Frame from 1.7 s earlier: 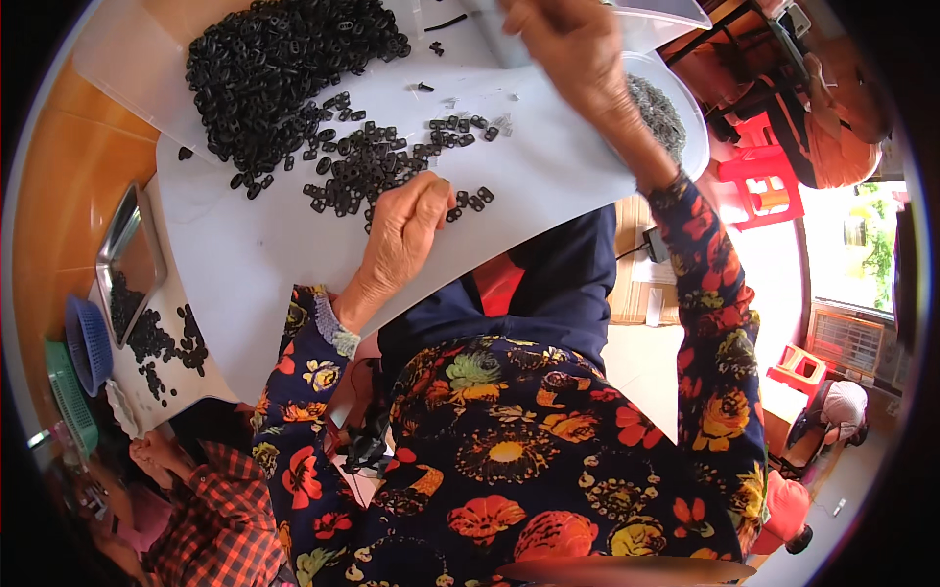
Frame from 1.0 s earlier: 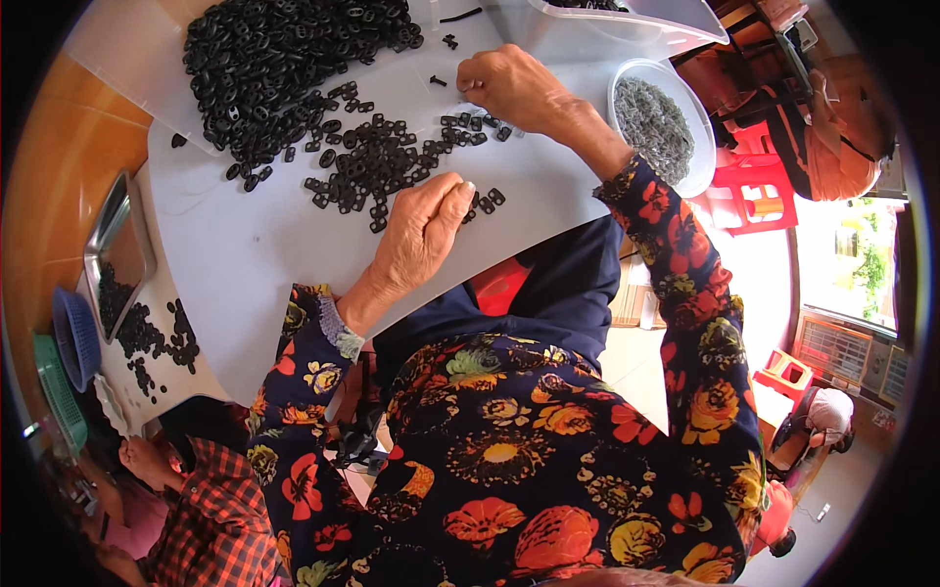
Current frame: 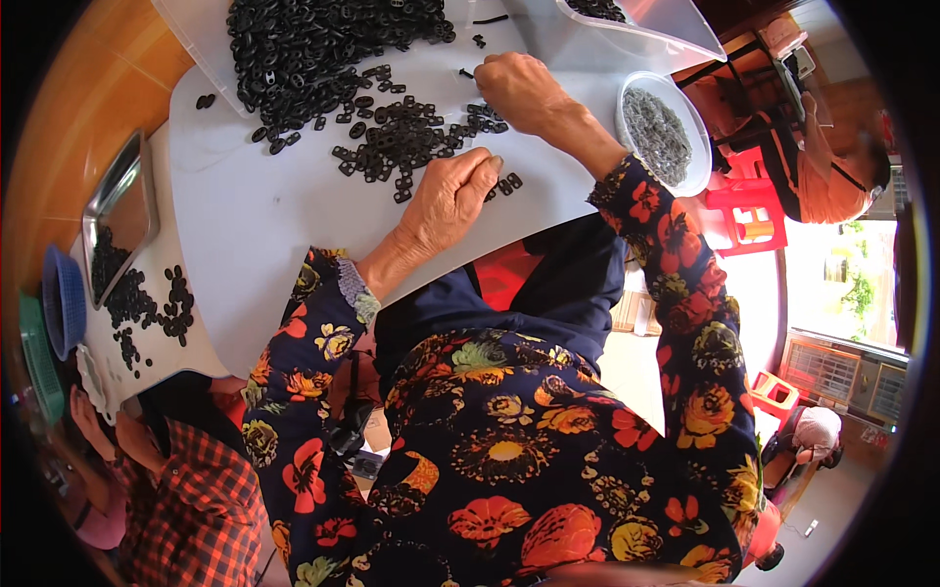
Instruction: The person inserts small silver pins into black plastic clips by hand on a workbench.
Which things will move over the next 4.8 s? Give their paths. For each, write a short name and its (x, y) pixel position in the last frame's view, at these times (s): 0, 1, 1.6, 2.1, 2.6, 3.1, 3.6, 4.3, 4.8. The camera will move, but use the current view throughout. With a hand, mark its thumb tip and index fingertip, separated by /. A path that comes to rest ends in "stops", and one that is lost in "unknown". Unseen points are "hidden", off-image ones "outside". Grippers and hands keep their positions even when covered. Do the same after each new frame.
small silver pin: (488, 95) (484, 122) (495, 105) (492, 117) (490, 119) (493, 120) (492, 119) (485, 122) hidden
left hand: (499, 163)/(480, 181) (406, 119)/(411, 107) (477, 124)/(473, 134) (484, 135)/(476, 148) (484, 136)/(473, 147) (485, 136)/(477, 144) stops
right hand: (494, 86)/(496, 85) (488, 131)/(491, 120) (502, 113)/(499, 100) (502, 119)/(497, 108) (502, 122)/(498, 110) (505, 123)/(500, 108) (502, 123)/(497, 108) (496, 122)/(494, 106) (491, 119)/(490, 116)

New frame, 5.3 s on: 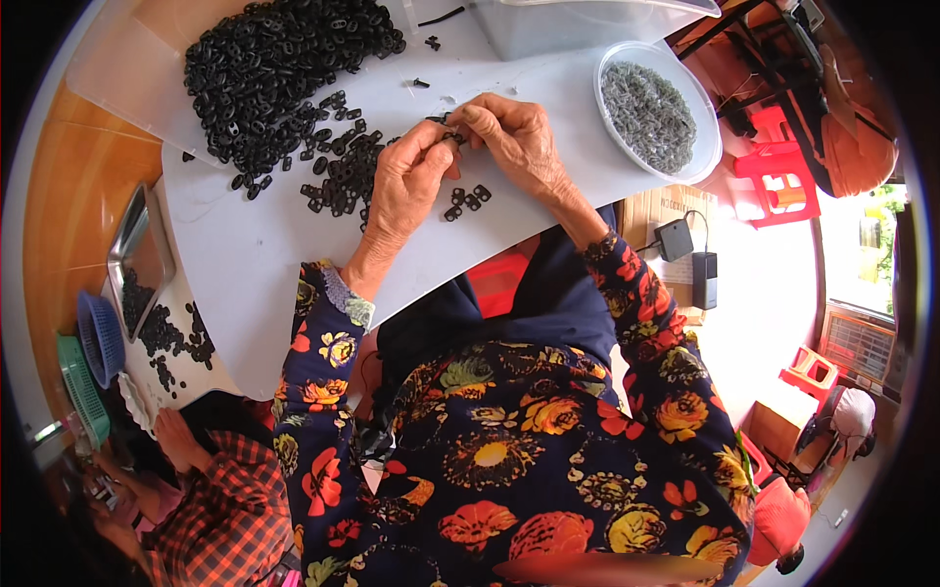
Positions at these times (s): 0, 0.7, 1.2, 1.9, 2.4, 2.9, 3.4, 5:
left hand: (449, 144)/(453, 149) (453, 145)/(455, 148) (454, 143)/(458, 144) (451, 137)/(457, 139) (450, 138)/(456, 140) (447, 137)/(456, 139) (458, 135)/(460, 137) (421, 142)/(426, 137)

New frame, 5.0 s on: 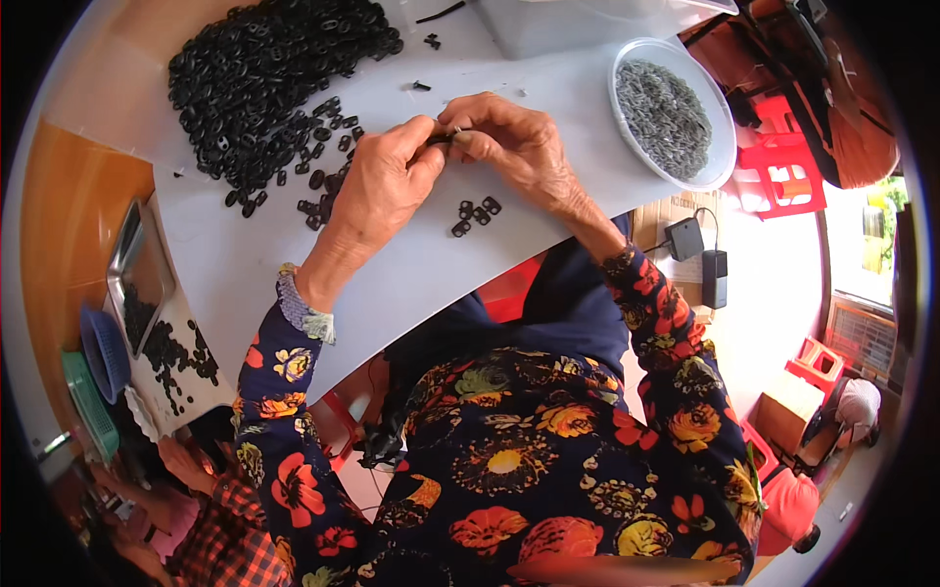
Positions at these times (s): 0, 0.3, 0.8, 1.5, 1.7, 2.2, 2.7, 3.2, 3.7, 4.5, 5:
black plastic clip insert: (448, 136) (451, 131) (447, 129) (452, 130) (455, 122) (454, 126) (455, 125) (447, 130) (455, 123) (449, 138) (450, 156)
black oval clip shell: (435, 139) (437, 131) (436, 129) (445, 133) (422, 126) (444, 124) (443, 131) (436, 125) (451, 122) (448, 138) (449, 156)
left hand: (431, 147)/(436, 141) (441, 141)/(444, 129) (440, 136)/(444, 129) (436, 141)/(441, 119) (422, 136)/(425, 123) (435, 125)/(444, 118) (429, 125)/(439, 123) (427, 118)/(436, 112) (445, 113)/(451, 103) (436, 127)/(431, 153) (435, 141)/(433, 161)
right hand: (467, 137)/(460, 130) (467, 131)/(459, 127) (466, 128)/(456, 123) (467, 124)/(459, 121) (474, 116)/(464, 113) (471, 120)/(459, 120) (471, 120)/(458, 120) (462, 131)/(448, 119) (466, 131)/(457, 110) (447, 160)/(443, 122) (445, 178)/(448, 141)

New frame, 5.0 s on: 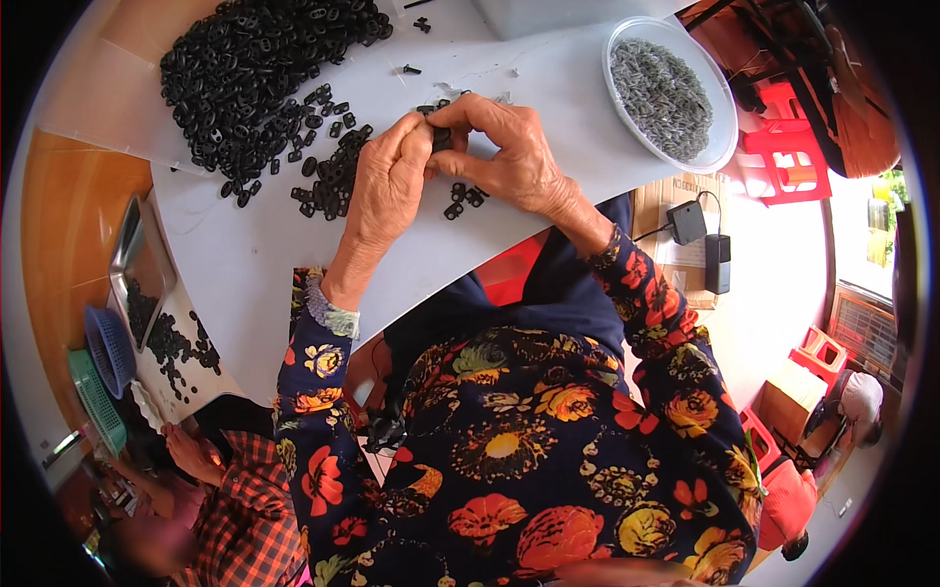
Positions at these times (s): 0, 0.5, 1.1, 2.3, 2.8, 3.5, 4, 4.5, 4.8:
black oval clip shell: hidden hidden hidden (328, 136) (456, 103) (485, 141) stops
black plastic clip insert: hidden hidden hidden hidden hidden (461, 104) (458, 102) (448, 132) (441, 149)
left hand: (426, 125)/(426, 145) (431, 132)/(427, 149) (436, 119)/(431, 143) (479, 168)/(480, 193) (470, 159)/(481, 174) (474, 167)/(481, 185) unknown
right hand: (437, 162)/(438, 124) (443, 160)/(446, 131) (440, 155)/(445, 126) (352, 129)/(340, 123) (482, 108)/(463, 89) (474, 98)/(471, 94) (474, 100)/(458, 93) (461, 125)/(457, 124) (456, 147)/(454, 141)

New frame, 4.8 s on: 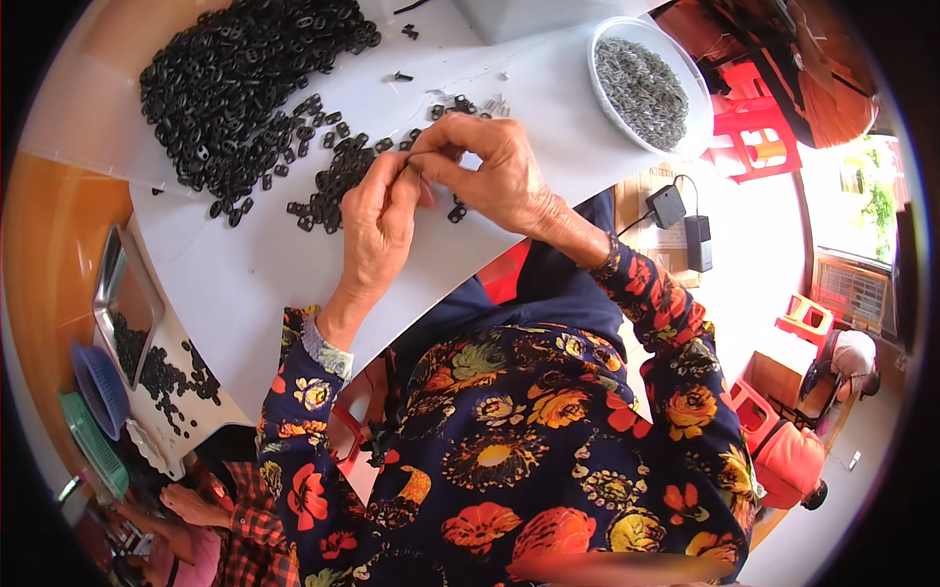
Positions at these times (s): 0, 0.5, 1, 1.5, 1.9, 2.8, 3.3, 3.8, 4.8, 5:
black plastic clip insert: (411, 163) (418, 169) (427, 171) stops
left hand: (414, 166)/(423, 170) (412, 172)/(421, 181) stops
right hand: (426, 160)/(423, 154) (467, 76)/(460, 73) (459, 61)/(452, 58) (444, 68)/(441, 68) (446, 70)/(440, 69) (459, 84)/(457, 83) (487, 86)/(487, 85) (494, 96)/(493, 96) (486, 92)/(485, 89) (489, 87)/(481, 82)

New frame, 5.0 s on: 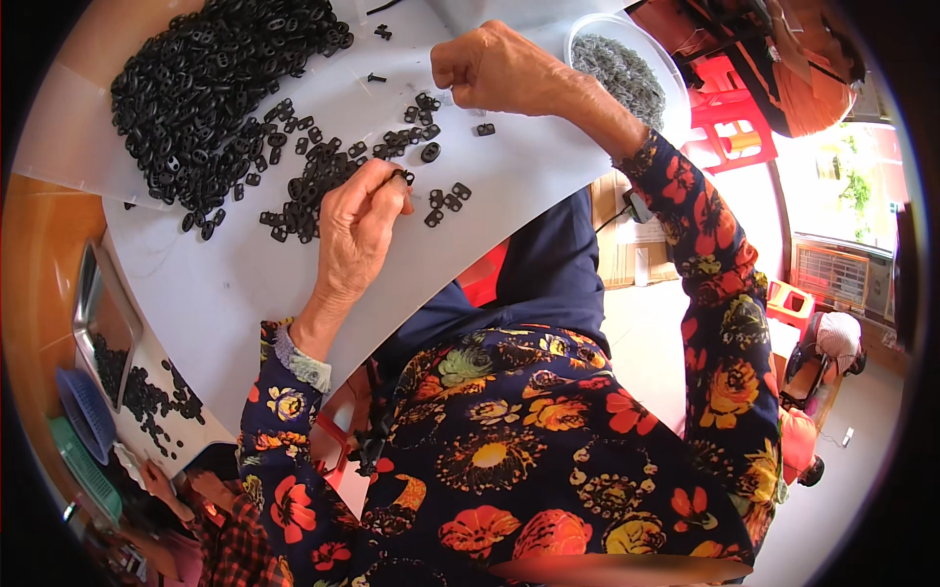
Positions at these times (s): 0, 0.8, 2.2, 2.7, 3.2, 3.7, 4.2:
black plastic clip insert: (405, 176) (403, 175) (400, 167) (394, 161) (394, 162) (399, 121) (431, 107)
small silver pin: hidden (411, 136) (394, 157) (392, 154) hidden hidden hidden
left hand: (399, 181)/(403, 187) (397, 177)/(403, 187) (397, 173)/(397, 184) (399, 168)/(397, 175) (390, 167)/(397, 175) (346, 151)/(356, 156) (365, 144)/(370, 134)
right hand: (465, 85)/(456, 81) (438, 133)/(417, 133) (403, 157)/(388, 141) (400, 150)/(398, 150) (395, 151)/(397, 152) (406, 133)/(403, 128) (436, 110)/(431, 103)

